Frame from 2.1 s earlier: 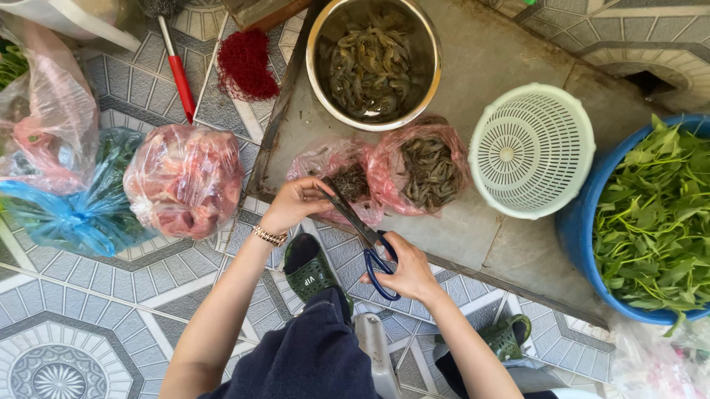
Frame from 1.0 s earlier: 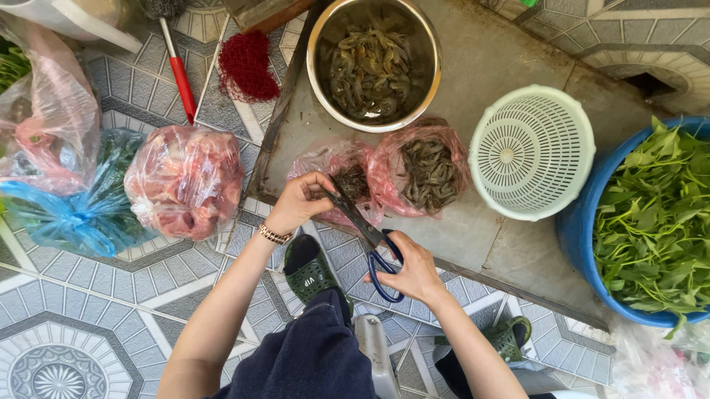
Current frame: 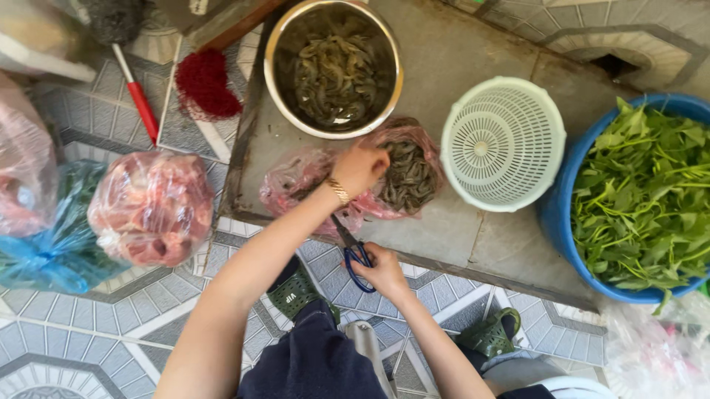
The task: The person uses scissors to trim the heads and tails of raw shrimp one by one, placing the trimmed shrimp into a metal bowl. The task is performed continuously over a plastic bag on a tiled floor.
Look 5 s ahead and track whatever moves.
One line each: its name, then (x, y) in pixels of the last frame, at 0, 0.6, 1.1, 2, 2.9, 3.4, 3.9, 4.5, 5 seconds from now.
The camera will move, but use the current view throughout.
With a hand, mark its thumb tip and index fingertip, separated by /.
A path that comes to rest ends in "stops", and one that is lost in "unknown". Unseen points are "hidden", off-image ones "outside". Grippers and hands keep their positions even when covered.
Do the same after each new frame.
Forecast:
blue-handled scissors: (352, 248) (354, 256) (356, 251) (339, 242) (344, 238) (342, 238) (351, 234) (352, 249) (354, 254)
raw grey shrimp: hidden hidden hidden (302, 197) (285, 207) (286, 197) (295, 200) hidden hidden
left hand: (382, 167)/(384, 166) (383, 193)/(393, 187) (386, 197)/(387, 194) (293, 206)/(299, 189) (296, 219)/(298, 207) (298, 209)/(295, 203) (295, 206)/(293, 197) (378, 180)/(377, 180) (384, 189)/(386, 181)
right hand: (352, 264)/(363, 259) (352, 267)/(364, 265) (356, 265)/(366, 264) (352, 266)/(334, 256) (344, 282)/(357, 228) (344, 272)/(357, 239) (348, 268)/(360, 246) (345, 267)/(359, 263) (348, 267)/(361, 260)

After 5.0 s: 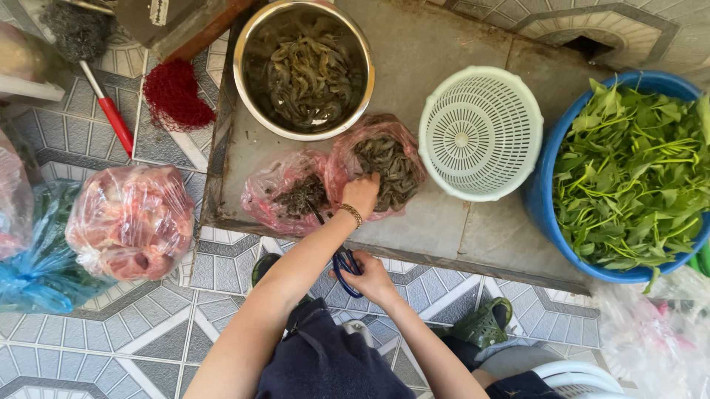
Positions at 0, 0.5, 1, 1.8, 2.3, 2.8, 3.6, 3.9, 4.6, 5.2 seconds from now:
blue-handled scissors: (342, 257) (349, 252) (325, 250) (326, 235) (322, 241) (324, 242) (336, 239) (330, 242) (333, 250) (354, 243)
raw grey shrimp: hidden (337, 176) (288, 201) (272, 207) (266, 203) (268, 206) (279, 202) hidden hidden hidden
left hand: (371, 189)/(372, 180) (335, 185)/(335, 177) (283, 209)/(285, 200) (279, 217)/(278, 207) (277, 215)/(275, 205) (275, 214)/(270, 205) (277, 207)/(272, 199) (304, 134)/(290, 106) (370, 164)/(371, 160) (302, 188)/(306, 173)
right hand: (336, 270)/(349, 263) (344, 270)/(351, 265) (321, 276)/(322, 259) (327, 273)/(339, 242) (319, 280)/(337, 244) (325, 283)/(338, 249) (332, 256)/(343, 254) (331, 256)/(333, 254) (332, 267)/(350, 264) (364, 263)/(351, 261)

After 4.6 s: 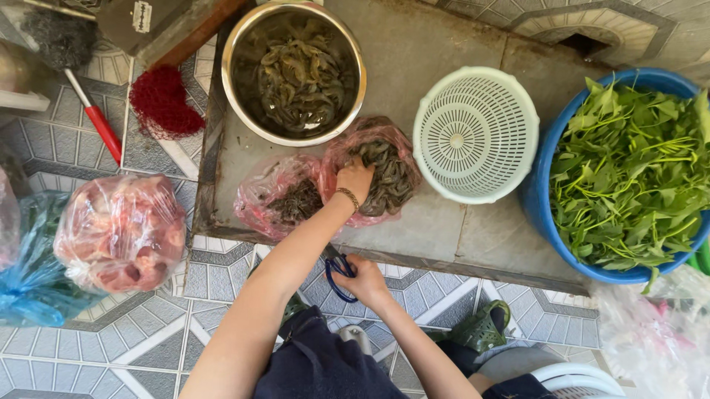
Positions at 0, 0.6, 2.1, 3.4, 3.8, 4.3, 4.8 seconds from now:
blue-handled scissors: (333, 259) (353, 252) (319, 249) (331, 251) (330, 261) (334, 261) (345, 253)
raw grey shrimp: hidden (307, 189) (262, 215) (261, 150) hidden hidden hidden
left hand: (368, 170)/(368, 166) (299, 198)/(303, 183) (272, 227)/(269, 217) (278, 159)/(269, 140) (361, 160)/(367, 156) (364, 161)/(361, 149) (304, 194)/(304, 190)
right hand: (332, 277)/(350, 273) (364, 273)/(351, 270) (322, 293)/(335, 255) (327, 268)/(344, 268) (327, 278)/(344, 274) (331, 278)/(347, 276) (344, 275)/(346, 271)

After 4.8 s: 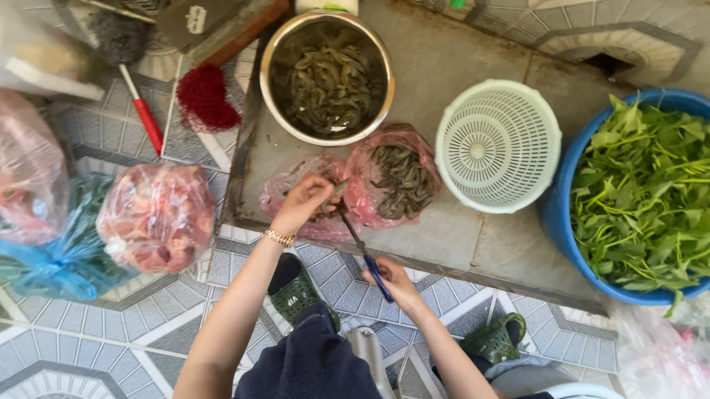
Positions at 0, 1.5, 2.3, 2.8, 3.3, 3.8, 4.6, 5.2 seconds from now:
blue-handled scissors: (365, 253) (341, 242) (342, 248) (339, 244) (344, 247) (343, 245) (345, 249) (352, 254)
raw grey shrimp: (337, 190) (292, 208) (292, 210) (289, 207) (290, 209) (289, 206) (307, 131) hidden
left hand: (330, 192)/(330, 189) (298, 221)/(296, 209) (297, 216)/(294, 206) (299, 219)/(295, 207) (298, 217)/(292, 206) (298, 218)/(295, 208) (320, 142)/(315, 120) (394, 182)/(395, 182)
right hand: (362, 274)/(364, 271) (339, 283)/(355, 250) (340, 285)/(351, 250) (334, 285)/(353, 246) (344, 288)/(358, 255) (339, 289)/(358, 245) (338, 275)/(358, 264) (344, 280)/(365, 267)

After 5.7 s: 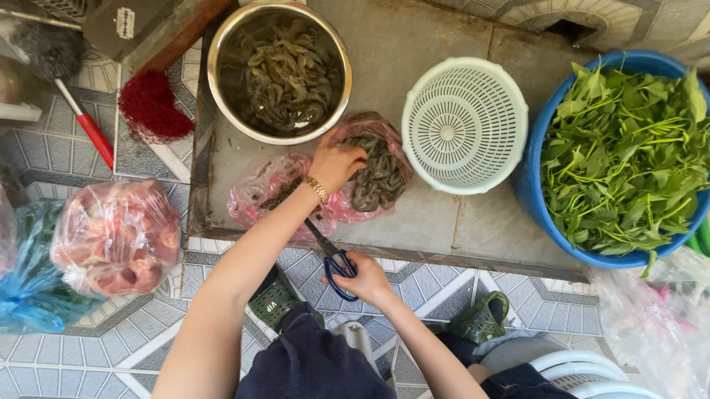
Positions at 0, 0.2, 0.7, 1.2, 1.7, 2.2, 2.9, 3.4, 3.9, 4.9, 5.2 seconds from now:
blue-handled scissors: (332, 254) (341, 253) (324, 252) (312, 249) (314, 248) (327, 242) (322, 242) (319, 243) (313, 245) (328, 254) (330, 256)
raw grey shrimp: hidden (339, 163) (284, 203) (269, 207) (278, 208) (275, 208) (266, 217) (263, 211) (258, 211) hidden hidden
left hand: (363, 166)/(362, 159) (343, 175)/(336, 156) (275, 209)/(278, 200) (259, 205)/(265, 200) (276, 213)/(278, 208) (272, 218)/(272, 205) (276, 229)/(273, 218) (271, 221)/(266, 214) (271, 222)/(266, 213) (357, 181)/(360, 180) (356, 194)/(352, 188)
right hand: (330, 282)/(348, 268) (338, 275)/(345, 266) (328, 282)/(321, 265) (331, 273)/(308, 265) (312, 275)/(313, 259) (327, 265)/(329, 258) (323, 285)/(335, 241) (322, 277)/(335, 250) (314, 290)/(328, 246) (329, 268)/(339, 263) (331, 270)/(343, 264)

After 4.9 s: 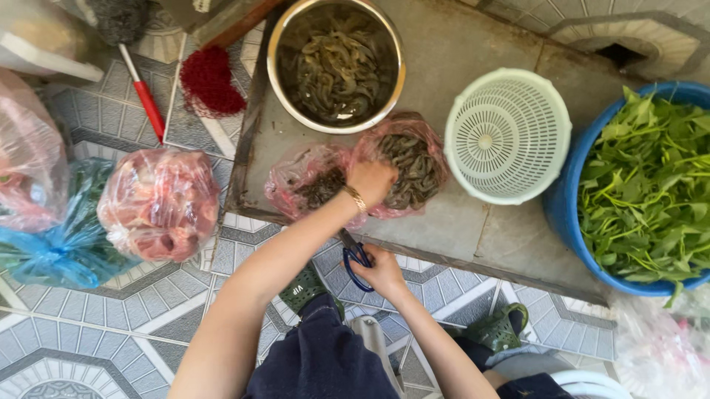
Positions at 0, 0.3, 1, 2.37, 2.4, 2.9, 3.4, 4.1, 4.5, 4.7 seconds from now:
raw grey shrimp: hidden hidden (319, 192) (297, 199) (297, 199) (296, 199) (307, 199) hidden hidden hidden
left hand: (388, 180)/(391, 180) (383, 193)/(379, 187) (311, 196)/(313, 188) (304, 208)/(299, 199) (304, 208)/(299, 199) (303, 211)/(299, 199) (304, 204)/(298, 195) (392, 160)/(396, 158) (414, 151)/(417, 147) (412, 149)/(411, 147)
right hand: (352, 264)/(362, 260) (353, 266)/(364, 261) (362, 275)/(350, 253) (351, 267)/(361, 251) (352, 262)/(360, 253) (345, 281)/(362, 245) (351, 256)/(364, 255) (346, 263)/(363, 262) (351, 264)/(368, 263) (354, 266)/(369, 265)

